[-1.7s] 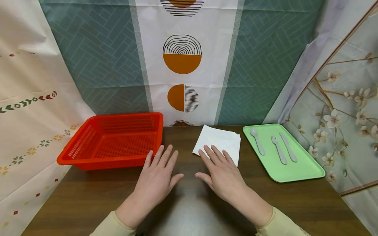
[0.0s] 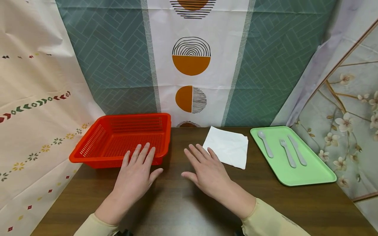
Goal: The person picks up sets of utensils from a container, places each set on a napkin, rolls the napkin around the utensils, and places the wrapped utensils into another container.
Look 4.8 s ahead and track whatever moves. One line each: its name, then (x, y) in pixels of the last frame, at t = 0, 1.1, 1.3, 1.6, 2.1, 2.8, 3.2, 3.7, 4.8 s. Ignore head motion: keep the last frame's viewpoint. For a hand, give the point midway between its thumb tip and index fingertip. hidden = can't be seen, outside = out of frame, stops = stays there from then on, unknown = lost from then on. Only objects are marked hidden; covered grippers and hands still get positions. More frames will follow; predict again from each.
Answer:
red plastic basket: (126, 140) (126, 140) (126, 140) (126, 140) (129, 139) (138, 138) stops
left hand: (156, 160) (143, 159) unknown
right hand: (182, 163) (160, 161) (159, 160) (158, 160) (162, 159) unknown

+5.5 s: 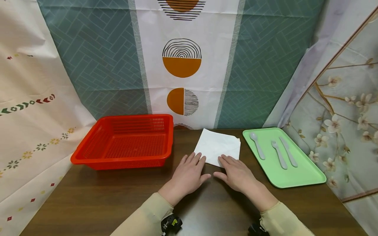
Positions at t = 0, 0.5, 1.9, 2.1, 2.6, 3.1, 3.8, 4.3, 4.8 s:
white paper napkin: (218, 147) (217, 148) (207, 160) (206, 163) (205, 169) (202, 173) stops
right hand: (216, 167) (216, 171) (203, 189) (202, 192) (212, 181) (213, 182) (212, 184) (214, 184) (215, 177)

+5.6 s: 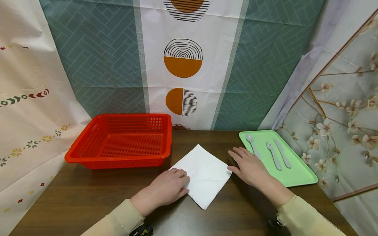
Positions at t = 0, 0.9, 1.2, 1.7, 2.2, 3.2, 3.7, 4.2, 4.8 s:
gray plastic spoon: (253, 146) (253, 146) (253, 146) (253, 146) (252, 146) (251, 146) (250, 146) (249, 144) (245, 140)
right hand: (229, 160) (245, 149) (248, 148) (254, 150) (256, 152) (255, 154) (255, 154) (256, 151) (247, 147)

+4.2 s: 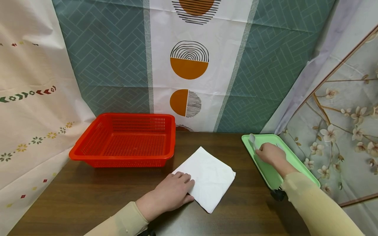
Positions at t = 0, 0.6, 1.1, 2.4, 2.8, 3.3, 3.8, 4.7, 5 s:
gray plastic spoon: (255, 147) (250, 143) (237, 144) (206, 159) (204, 160) stops
right hand: (260, 154) (251, 150) (238, 151) (207, 166) (203, 167) (202, 168) (202, 168) (205, 168) (204, 171)

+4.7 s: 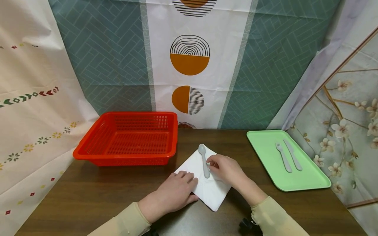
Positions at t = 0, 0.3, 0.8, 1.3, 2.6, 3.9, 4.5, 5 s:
right hand: (208, 166) (207, 169) (205, 169) (204, 169) (206, 169) (224, 160) (237, 156) (244, 154)

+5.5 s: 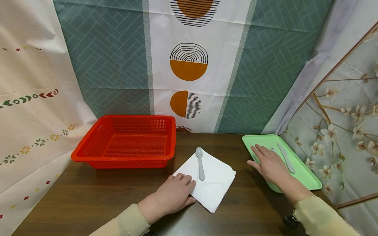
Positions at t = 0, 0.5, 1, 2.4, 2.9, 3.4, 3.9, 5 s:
gray plastic fork: (273, 149) (273, 149) (273, 149) (273, 149) (273, 149) (273, 149) (276, 158) (275, 159)
right hand: (249, 156) (255, 154) (262, 153) (273, 155) (275, 159) (278, 163) stops

